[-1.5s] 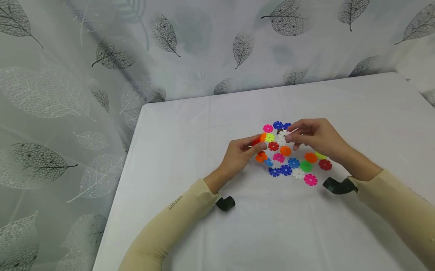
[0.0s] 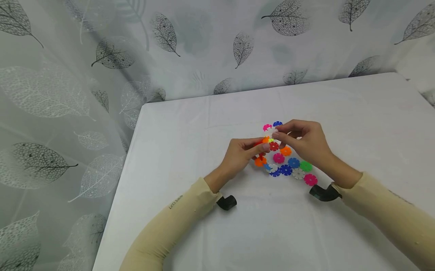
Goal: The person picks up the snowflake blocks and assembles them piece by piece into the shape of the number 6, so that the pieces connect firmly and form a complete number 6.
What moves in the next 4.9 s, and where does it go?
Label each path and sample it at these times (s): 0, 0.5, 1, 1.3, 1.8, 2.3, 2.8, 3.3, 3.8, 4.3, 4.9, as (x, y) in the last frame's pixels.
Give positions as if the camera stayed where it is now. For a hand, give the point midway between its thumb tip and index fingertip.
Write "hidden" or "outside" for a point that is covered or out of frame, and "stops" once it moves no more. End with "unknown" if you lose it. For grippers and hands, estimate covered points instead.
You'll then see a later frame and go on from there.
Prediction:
chain of linked snowflake blocks: (260, 160) (260, 161) (261, 160) (260, 154) (257, 153) (256, 151) (257, 152) (256, 151) (252, 152) (250, 152) (254, 148)
white snowflake block: (271, 133) (269, 133) (267, 134) (260, 127) (255, 124) (251, 123) (252, 124) (250, 123) (250, 124) (248, 125) (247, 127)
orange snowflake block: (285, 151) (285, 151) (285, 151) (285, 151) (285, 151) (285, 151) (285, 151) (285, 151) (287, 151) (284, 153) (280, 137)
left hand: (270, 143) (268, 144) (269, 142) (263, 132) (256, 128) (251, 124) (251, 124) (251, 123) (250, 124) stops
right hand: (278, 134) (275, 136) (276, 134) (283, 119) (300, 108) (304, 114) (299, 128) (292, 148) (289, 153) (286, 153) (282, 136)

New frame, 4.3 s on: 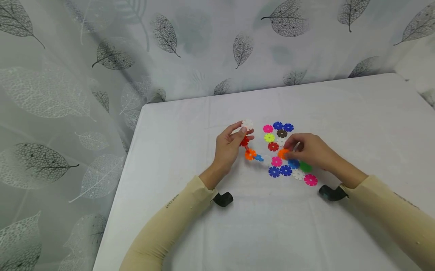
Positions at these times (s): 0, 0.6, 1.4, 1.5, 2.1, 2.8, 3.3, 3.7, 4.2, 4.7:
chain of linked snowflake blocks: (249, 152) (253, 148) (259, 148) (259, 148) (257, 152) (256, 150) (256, 153) (256, 152) (261, 154) (260, 154)
white snowflake block: (247, 125) (247, 127) (255, 129) (256, 129) (258, 130) (257, 129) (257, 131) (256, 131) (259, 130) (253, 131)
orange snowflake block: (283, 154) (279, 137) (272, 125) (272, 124) (271, 127) (268, 127) (268, 126) (267, 128) (270, 126) (262, 125)
left hand: (247, 125) (248, 127) (257, 131) (258, 131) (260, 133) (259, 131) (260, 132) (258, 131) (261, 131) (256, 128)
right hand: (286, 153) (282, 136) (276, 124) (275, 123) (274, 125) (271, 126) (270, 126) (269, 128) (274, 126) (286, 120)

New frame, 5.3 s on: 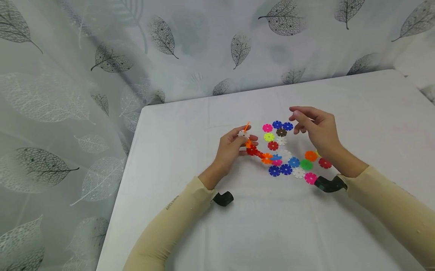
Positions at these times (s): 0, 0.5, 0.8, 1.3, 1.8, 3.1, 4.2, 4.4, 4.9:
chain of linked snowflake blocks: (258, 153) (258, 153) (260, 155) (262, 158) (263, 160) (263, 162) (262, 159) (260, 159) (258, 160)
white snowflake block: (243, 135) (244, 135) (247, 135) (250, 137) (257, 141) (259, 142) (262, 141) (261, 141) (256, 141)
orange snowflake block: (247, 126) (243, 126) (246, 126) (255, 130) (265, 134) (269, 138) (271, 134) (270, 136) (266, 137)
left hand: (251, 131) (250, 132) (253, 133) (257, 136) (263, 140) (267, 141) (264, 140) (264, 139) (266, 136)
right hand: (295, 111) (293, 117) (289, 124) (285, 123) (272, 129) (272, 136) (275, 132) (274, 133) (275, 128)

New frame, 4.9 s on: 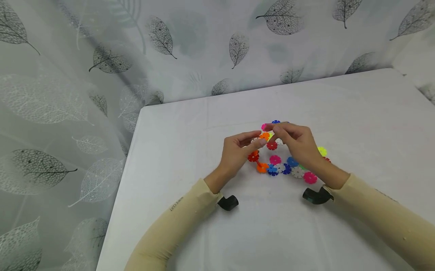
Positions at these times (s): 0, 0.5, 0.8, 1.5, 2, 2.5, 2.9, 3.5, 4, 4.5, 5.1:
chain of linked snowflake blocks: (256, 160) (256, 159) (255, 157) (252, 156) (246, 158) (245, 158) (245, 159) (246, 159) (248, 158) stops
white snowflake block: (254, 140) (250, 140) (250, 140) (247, 140) (243, 137) (244, 138) (242, 140) (244, 139) (246, 141) stops
orange snowflake block: (264, 137) (256, 132) (252, 131) (248, 130) (251, 131) (253, 134) (251, 135) (253, 134) (255, 136) stops
white snowflake block: (281, 140) (281, 140) (281, 140) (281, 140) (281, 140) (279, 141) (278, 142) (267, 137) (265, 129) stops
left hand: (265, 136) (258, 135) (253, 132) (250, 131) (252, 134) (253, 135) (253, 136) (254, 135) (257, 136) stops
right hand: (273, 128) (292, 110) (297, 109) (287, 132) (284, 141) (283, 142) (283, 144) (270, 134) stops

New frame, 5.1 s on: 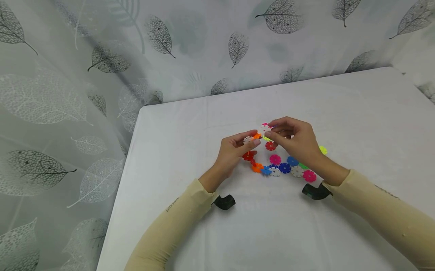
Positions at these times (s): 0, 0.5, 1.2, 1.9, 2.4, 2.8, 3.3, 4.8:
orange snowflake block: (257, 136) (258, 137) (250, 136) (243, 134) (242, 134) (243, 134) (247, 135) (254, 137)
white snowflake block: (264, 130) (262, 132) (252, 133) (244, 130) (242, 130) (243, 129) (247, 130) (255, 133)
neon yellow snowflake block: (323, 151) (323, 151) (323, 151) (323, 151) (323, 151) (320, 151) (319, 151) (303, 151)
left hand: (259, 136) (260, 137) (255, 135) (246, 131) (244, 131) (245, 132) (248, 132) (254, 134)
right hand: (270, 131) (270, 135) (297, 113) (340, 108) (332, 130) (322, 148) (320, 151) (305, 148)

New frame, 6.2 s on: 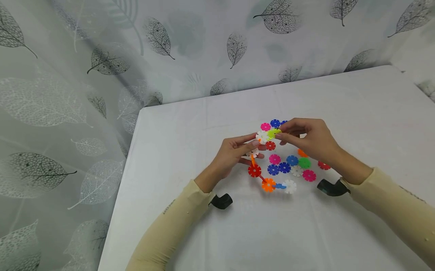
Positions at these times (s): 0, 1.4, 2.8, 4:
chain of linked snowflake blocks: (255, 171) (250, 172) (244, 174) (244, 173)
white snowflake block: (254, 153) hidden (240, 158) hidden
white snowflake block: (262, 136) (261, 144) (247, 142) (250, 145)
neon yellow snowflake block: (273, 133) (271, 144) (256, 142) (259, 146)
left hand: (261, 138) (264, 145) (253, 145) (259, 149)
right hand: (280, 136) (278, 147) (326, 140) (316, 165)

